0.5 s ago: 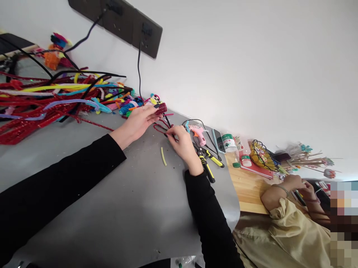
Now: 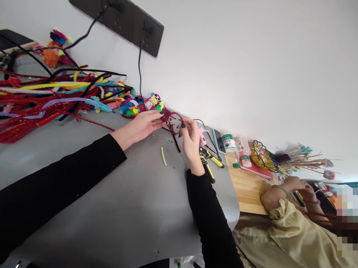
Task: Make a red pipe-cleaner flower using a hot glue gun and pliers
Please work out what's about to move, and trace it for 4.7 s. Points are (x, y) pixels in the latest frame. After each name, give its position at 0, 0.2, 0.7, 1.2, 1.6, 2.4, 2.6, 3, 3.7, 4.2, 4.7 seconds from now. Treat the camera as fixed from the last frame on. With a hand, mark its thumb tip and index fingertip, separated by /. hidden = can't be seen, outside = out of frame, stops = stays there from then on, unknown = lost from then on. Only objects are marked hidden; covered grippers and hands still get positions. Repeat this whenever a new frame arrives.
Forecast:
red glittery pipe-cleaner flower: (166, 115) (168, 122) (165, 127) (171, 126) (171, 126) (171, 121) (171, 121) (172, 122) (172, 126) (170, 126) (168, 126)
short red pipe cleaner: (176, 115) (180, 115) (178, 117) (184, 123) (186, 126) (174, 132) (173, 132) (174, 132) hidden hidden hidden
left hand: (164, 115)/(164, 114) (167, 120)/(170, 118) (170, 121)/(171, 121) (173, 130)/(176, 120) (172, 125)/(174, 118) (172, 123)/(174, 118) (172, 124)/(174, 119) (171, 122)/(174, 118) (172, 121)/(174, 120) (171, 120)/(174, 121) (171, 120)/(172, 123)
right hand: (183, 127)/(181, 122) (186, 125)/(182, 124) (184, 124)/(182, 120) (188, 122)/(186, 134) (192, 121)/(185, 120) (177, 125)/(172, 124) (176, 126)/(170, 125) (179, 125)/(174, 124) (178, 126)/(177, 135) (177, 127)/(177, 135) (174, 128)/(173, 136)

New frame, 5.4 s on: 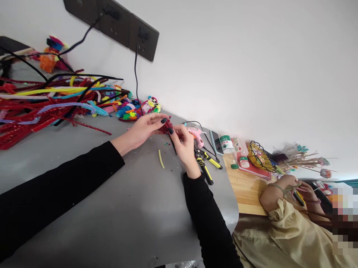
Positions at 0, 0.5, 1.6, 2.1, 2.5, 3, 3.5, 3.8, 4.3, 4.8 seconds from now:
left hand: (168, 121)/(168, 120) (170, 122)/(166, 125) (173, 125)/(170, 128) (174, 128)/(172, 131) (169, 122)/(171, 123) (169, 122)/(170, 122) (168, 121)/(170, 123) (165, 119)/(168, 122) (168, 121)/(171, 124) (168, 121)/(166, 120)
right hand: (170, 130)/(170, 134) (170, 131)/(171, 136) (173, 130)/(172, 139) (172, 131)/(173, 141) (172, 129)/(172, 140) (171, 130)/(170, 134) (172, 128)/(173, 125) (173, 129)/(172, 125) (171, 130)/(169, 128) (171, 131)/(169, 131)

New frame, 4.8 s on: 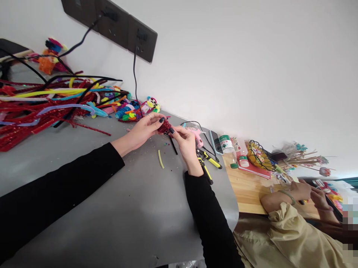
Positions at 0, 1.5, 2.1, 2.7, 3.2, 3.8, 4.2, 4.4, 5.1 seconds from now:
left hand: (167, 121)/(166, 120) (169, 124)/(169, 128) (169, 126)/(171, 129) (168, 126)/(168, 126) (172, 130)/(167, 129) (170, 126)/(168, 129) (166, 125)/(163, 134) stops
right hand: (170, 131)/(169, 131) (172, 128)/(174, 130) (172, 128)/(177, 129) (169, 132)/(168, 126) (168, 130)/(169, 130) (169, 131)/(168, 129) (169, 131)/(168, 130) (169, 131)/(169, 131) (171, 130)/(172, 131)

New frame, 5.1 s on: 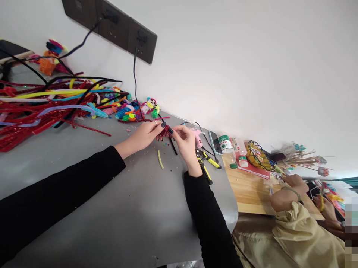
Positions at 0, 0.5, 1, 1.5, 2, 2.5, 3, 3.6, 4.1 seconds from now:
left hand: (166, 124)/(162, 134) (167, 122)/(165, 131) (168, 123)/(169, 125) (168, 124)/(167, 129) (167, 126)/(170, 125) (167, 125)/(160, 124) (164, 125)/(162, 126) (171, 127)/(163, 128) (169, 127)/(163, 121)

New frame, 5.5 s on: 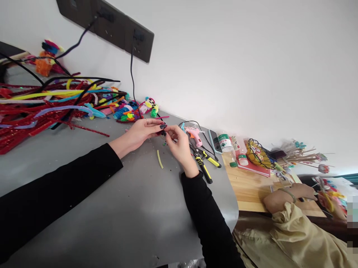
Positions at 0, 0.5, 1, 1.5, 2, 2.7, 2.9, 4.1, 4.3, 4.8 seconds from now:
right hand: (167, 134)/(164, 132) (167, 133)/(165, 131) (170, 129)/(169, 129) (173, 128)/(172, 129) (171, 129)/(172, 130) (169, 130)/(171, 131) (167, 130)/(169, 131) (169, 129)/(167, 131) stops

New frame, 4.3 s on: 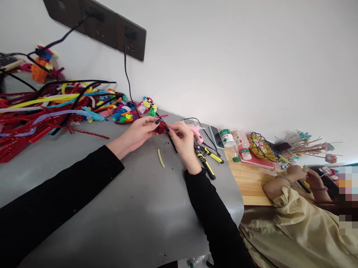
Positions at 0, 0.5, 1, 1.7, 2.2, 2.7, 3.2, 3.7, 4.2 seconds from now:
left hand: (164, 124)/(159, 123) (167, 124)/(162, 122) (168, 126)/(164, 124) (160, 125)/(164, 121) (160, 123)/(164, 119) (160, 124)/(166, 122) (162, 124)/(167, 124) stops

